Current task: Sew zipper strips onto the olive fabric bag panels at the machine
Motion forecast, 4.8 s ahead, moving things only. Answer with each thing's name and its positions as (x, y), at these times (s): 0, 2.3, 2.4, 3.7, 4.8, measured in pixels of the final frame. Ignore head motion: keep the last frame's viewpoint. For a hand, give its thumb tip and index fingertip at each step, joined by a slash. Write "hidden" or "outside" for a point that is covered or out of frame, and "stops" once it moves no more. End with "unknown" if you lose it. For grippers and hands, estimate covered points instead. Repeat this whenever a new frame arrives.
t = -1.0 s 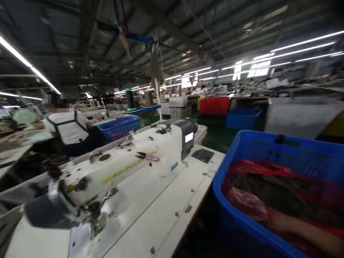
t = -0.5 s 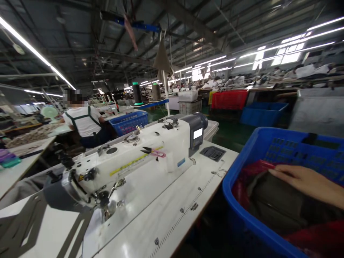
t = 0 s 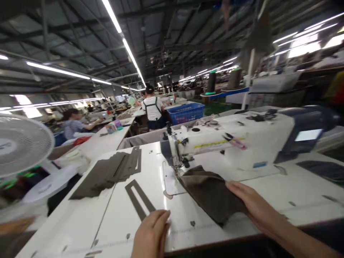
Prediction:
olive fabric panel with brass zipper: (212, 193) (206, 209) (211, 212) (206, 197) (208, 198)
dark slotted template strip: (140, 199) (140, 199) (140, 199) (153, 218) (183, 202)
left hand: (163, 223)/(169, 213) (199, 232)/(187, 190) (201, 232)/(188, 187) (151, 243)/(156, 223) (180, 199)/(181, 196)

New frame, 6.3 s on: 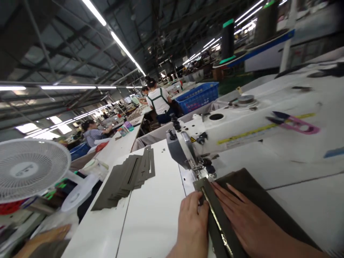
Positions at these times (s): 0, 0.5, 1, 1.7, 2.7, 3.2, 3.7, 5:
olive fabric panel with brass zipper: (247, 214) (236, 187) (234, 186) (237, 193) (238, 195) (237, 189) (228, 179) (226, 177)
dark slotted template strip: (216, 222) (209, 197) (206, 195) (210, 202) (210, 201) (209, 196) (204, 182) (205, 186)
left hand: (206, 208)/(210, 203) (203, 189)/(206, 185) (201, 188)/(206, 188) (202, 188)/(205, 186) (203, 197)/(207, 192) (205, 193)/(207, 190) (201, 184)/(202, 181) (207, 194)/(209, 191)
right hand: (223, 216)/(204, 196) (219, 196)/(201, 182) (221, 199)/(202, 183) (219, 197)/(202, 181) unknown

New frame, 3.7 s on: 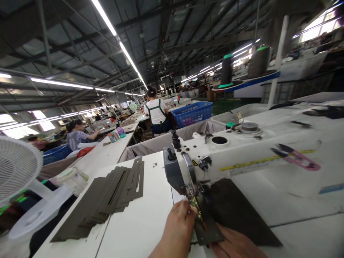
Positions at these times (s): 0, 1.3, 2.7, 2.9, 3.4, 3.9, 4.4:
olive fabric panel with brass zipper: (228, 211) (225, 208) (223, 195) (223, 192) stops
dark slotted template strip: (203, 215) (205, 216) (201, 206) (199, 201) (194, 205) (195, 203) (195, 202)
left hand: (197, 215)/(198, 210) (204, 229)/(206, 225) (196, 215)/(199, 216) (192, 208)/(194, 212) (193, 215)/(197, 215) (193, 211)/(196, 211) (193, 211)/(195, 209)

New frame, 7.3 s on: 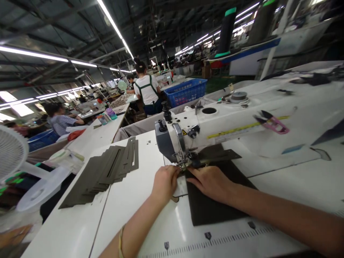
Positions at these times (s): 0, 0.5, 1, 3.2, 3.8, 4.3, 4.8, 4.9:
olive fabric panel with brass zipper: (218, 192) (220, 191) (219, 192) (212, 213) (205, 208) (219, 197) (219, 193) (220, 194)
dark slotted template strip: (211, 160) (215, 162) (215, 162) (203, 181) (197, 175) (196, 201) (197, 197) (197, 198)
left hand: (177, 171)/(181, 173) (184, 176)/(186, 174) (185, 176)/(187, 174) (182, 192)/(188, 192) (189, 182)/(196, 181) (184, 194)/(194, 195) (186, 194)/(189, 186) (186, 194)/(189, 186)
right hand: (193, 181)/(190, 174) (193, 177)/(188, 167) (191, 177)/(186, 168) (208, 176)/(202, 188) (206, 201)/(196, 200) unknown

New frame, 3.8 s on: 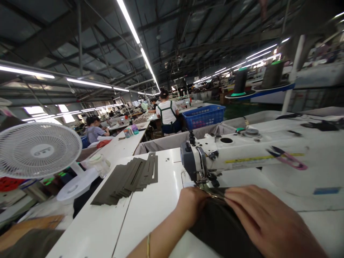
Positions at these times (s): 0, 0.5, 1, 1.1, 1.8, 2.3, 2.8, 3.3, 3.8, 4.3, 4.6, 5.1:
olive fabric panel with brass zipper: (223, 226) (238, 221) (239, 220) (240, 222) (240, 225) (242, 227) (239, 221) (241, 221) (239, 216) (232, 204) (233, 205) (229, 198)
dark slotted template strip: (216, 193) (215, 220) (215, 220) (215, 221) (216, 223) (220, 230) (219, 229) (217, 223) (214, 220) (210, 206) (209, 204) (208, 199)
left hand: (208, 201)/(215, 202) (202, 211)/(212, 214) (204, 215)/(206, 208) (204, 214)/(207, 207) (201, 215)/(205, 208) (203, 207)/(209, 204) (201, 204)/(209, 201) (202, 209)/(209, 204) (205, 208)/(209, 205) (199, 200)/(205, 196) (203, 209)/(208, 207) (203, 200)/(206, 200)

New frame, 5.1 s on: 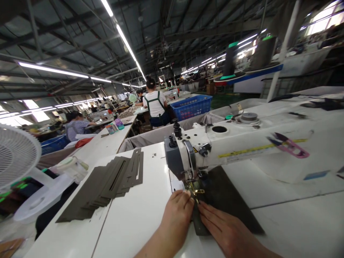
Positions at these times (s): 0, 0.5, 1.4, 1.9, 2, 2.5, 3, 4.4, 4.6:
olive fabric panel with brass zipper: (221, 197) (217, 194) (218, 196) (219, 192) (218, 192) (218, 191) (214, 188) (214, 179) (214, 180)
dark slotted template strip: (199, 201) (199, 198) (196, 198) (196, 192) (195, 191) (196, 192) (195, 192) (191, 187) (191, 188)
left hand: (193, 203)/(196, 201) (193, 201)/(195, 199) (194, 208)/(198, 204) (193, 204)/(197, 200) (192, 203)/(197, 199) (194, 208)/(198, 206) (192, 199)/(195, 197) (190, 191)/(191, 194) (189, 192)/(191, 194)
right hand: (213, 222)/(197, 218) (200, 196)/(199, 197) (205, 230)/(194, 209) (211, 218)/(192, 204) (209, 217)/(192, 202) (212, 216)/(196, 207) (210, 205)/(195, 198) (198, 188)/(189, 189) (200, 186)/(188, 188)

